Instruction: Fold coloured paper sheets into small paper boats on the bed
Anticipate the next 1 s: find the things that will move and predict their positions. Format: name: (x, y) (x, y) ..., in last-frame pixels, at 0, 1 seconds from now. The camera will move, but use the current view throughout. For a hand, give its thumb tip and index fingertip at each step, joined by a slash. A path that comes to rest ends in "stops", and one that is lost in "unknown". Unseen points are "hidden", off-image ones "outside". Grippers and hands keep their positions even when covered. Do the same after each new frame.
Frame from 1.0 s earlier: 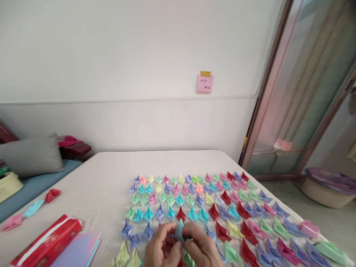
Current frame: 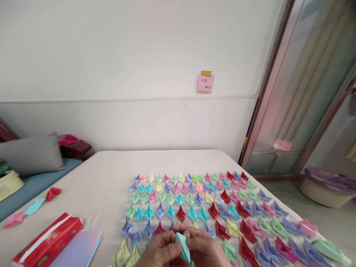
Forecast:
light blue folded paper: (183, 247) (180, 237)
left hand: (181, 241)/(181, 246) (182, 239)/(178, 229)
right hand: (189, 245)/(189, 244) (183, 241)/(186, 235)

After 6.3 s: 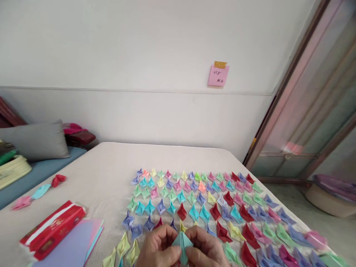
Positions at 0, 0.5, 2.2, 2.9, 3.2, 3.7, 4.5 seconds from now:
light blue folded paper: (182, 244) (180, 242) (177, 237) (178, 246) (179, 244) (181, 242) (185, 250)
left hand: (184, 247)/(180, 247) (181, 245)/(176, 245) (177, 238)/(172, 221) (176, 234)/(170, 227) (177, 235)/(172, 225) (179, 230)/(173, 249) (181, 243)/(175, 253)

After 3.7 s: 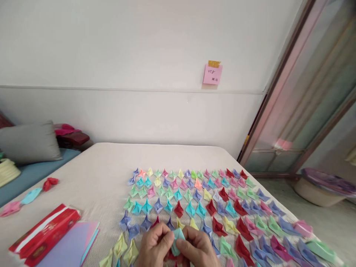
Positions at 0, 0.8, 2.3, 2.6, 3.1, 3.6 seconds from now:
light blue folded paper: (177, 240) (181, 247) (175, 248) (182, 238) (177, 234) (178, 238)
left hand: (176, 228)/(170, 246) (178, 240)/(172, 251) (173, 234)/(168, 227) (177, 231)/(177, 237) (178, 232)/(176, 242) (181, 238)/(178, 241)
right hand: (175, 237)/(181, 250) (182, 231)/(186, 239) (185, 244)/(172, 242) (181, 239)/(184, 247) (176, 237)/(183, 246) (178, 239)/(183, 243)

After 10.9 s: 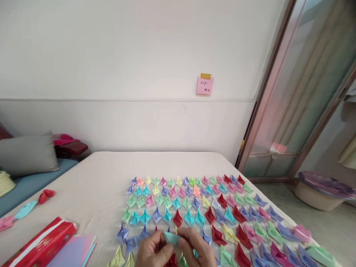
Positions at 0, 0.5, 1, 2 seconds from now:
left hand: (174, 241)/(172, 249) (174, 243)/(168, 236) (173, 240)/(173, 233) (165, 238)/(164, 241)
right hand: (179, 240)/(175, 239) (173, 248)/(169, 242) (181, 244)/(176, 249) (188, 239)/(189, 248)

